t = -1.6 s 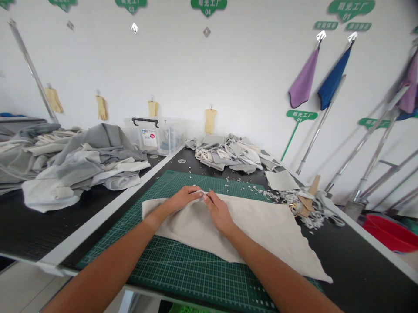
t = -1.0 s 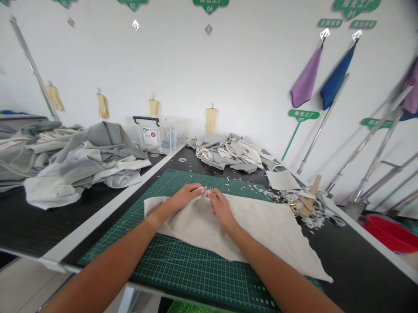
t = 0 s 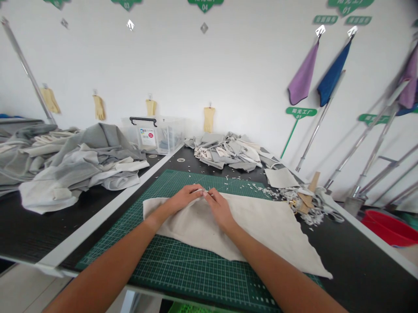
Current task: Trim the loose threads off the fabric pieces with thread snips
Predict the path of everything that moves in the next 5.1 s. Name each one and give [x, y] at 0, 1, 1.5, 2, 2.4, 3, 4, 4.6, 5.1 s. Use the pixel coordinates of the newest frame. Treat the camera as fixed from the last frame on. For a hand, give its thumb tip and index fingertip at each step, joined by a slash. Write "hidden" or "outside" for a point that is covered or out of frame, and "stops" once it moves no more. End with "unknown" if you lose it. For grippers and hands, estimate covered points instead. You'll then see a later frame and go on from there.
blue-handled thread snips: [211, 194] [212, 194] [214, 193] [216, 193] [218, 192] [232, 190] [223, 192] [218, 192] [217, 192]

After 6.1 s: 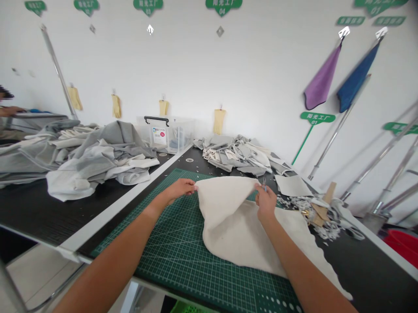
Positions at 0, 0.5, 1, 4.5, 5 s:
long cream fabric piece: [245, 231] [251, 231] [259, 232] [213, 195] [226, 188]
blue-handled thread snips: [265, 187] [249, 191] [229, 197] outside outside
left hand: [199, 189]/[198, 191] [196, 187]/[197, 182] [218, 194]/[217, 199] unknown

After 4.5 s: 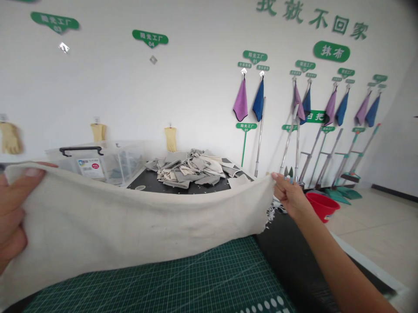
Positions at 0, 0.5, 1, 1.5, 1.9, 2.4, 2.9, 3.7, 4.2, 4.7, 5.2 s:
long cream fabric piece: [157, 226] [171, 213] [178, 189] [164, 259] [183, 267] [77, 191] [30, 232] hidden hidden [56, 219] [56, 219]
blue-handled thread snips: [289, 177] [299, 173] [308, 148] [255, 170] [232, 193] [260, 184] [246, 185] [197, 191] [196, 190] [198, 195] [199, 196]
right hand: [274, 175]/[282, 184] [282, 171]/[283, 173] [285, 147]/[290, 149] [235, 176]/[235, 177] [210, 200]/[211, 200] [246, 187]/[242, 188] [230, 190]/[227, 190] [188, 196]/[190, 201] [190, 193]/[191, 199] [191, 196]/[192, 203] [192, 198]/[193, 204]

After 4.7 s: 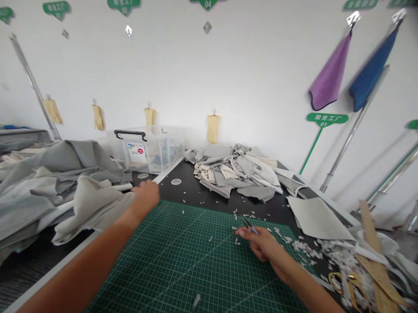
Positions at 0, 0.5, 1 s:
left hand: [157, 190]/[158, 189] [222, 190]/[232, 176] [227, 183]/[231, 173]

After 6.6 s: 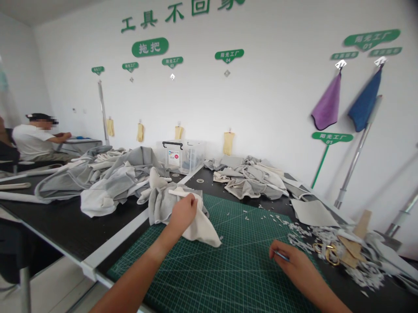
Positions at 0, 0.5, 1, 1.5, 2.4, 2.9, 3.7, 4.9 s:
blue-handled thread snips: [281, 256] [283, 246] [278, 251] [273, 257] [279, 243] [283, 249] [286, 251] [302, 239]
long cream fabric piece: [199, 223] [219, 158] [292, 302] outside outside outside [265, 300] [261, 277]
left hand: [195, 200]/[195, 205] [210, 137]/[210, 146] [259, 232]/[254, 249] [252, 228]/[254, 241] [258, 256]/[269, 249] [260, 262]/[273, 257] [259, 266]/[273, 262] [237, 219]/[237, 222]
right hand: [277, 256]/[273, 260] [274, 245]/[274, 250] unknown

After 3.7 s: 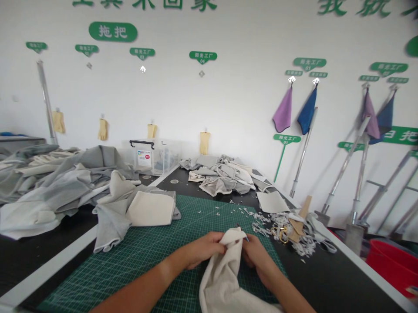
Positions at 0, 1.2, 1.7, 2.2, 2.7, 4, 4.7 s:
blue-handled thread snips: [248, 238] [259, 225] [262, 225] [261, 225] [260, 221] [219, 221] [222, 223]
long cream fabric piece: [227, 287] [225, 267] [225, 264] [224, 261] [219, 258] [228, 291] [232, 299]
left hand: [223, 257]/[235, 250] [206, 216]/[206, 218] [200, 209]/[201, 213] [202, 208]/[204, 210] [204, 209]/[207, 209] [212, 216]/[215, 218] [214, 219]/[215, 220]
right hand: [234, 238]/[239, 245] [249, 222]/[256, 236] [252, 220]/[258, 235] [252, 221]/[257, 233] [253, 220]/[254, 222] [218, 219]/[216, 224] [218, 221]/[218, 226]

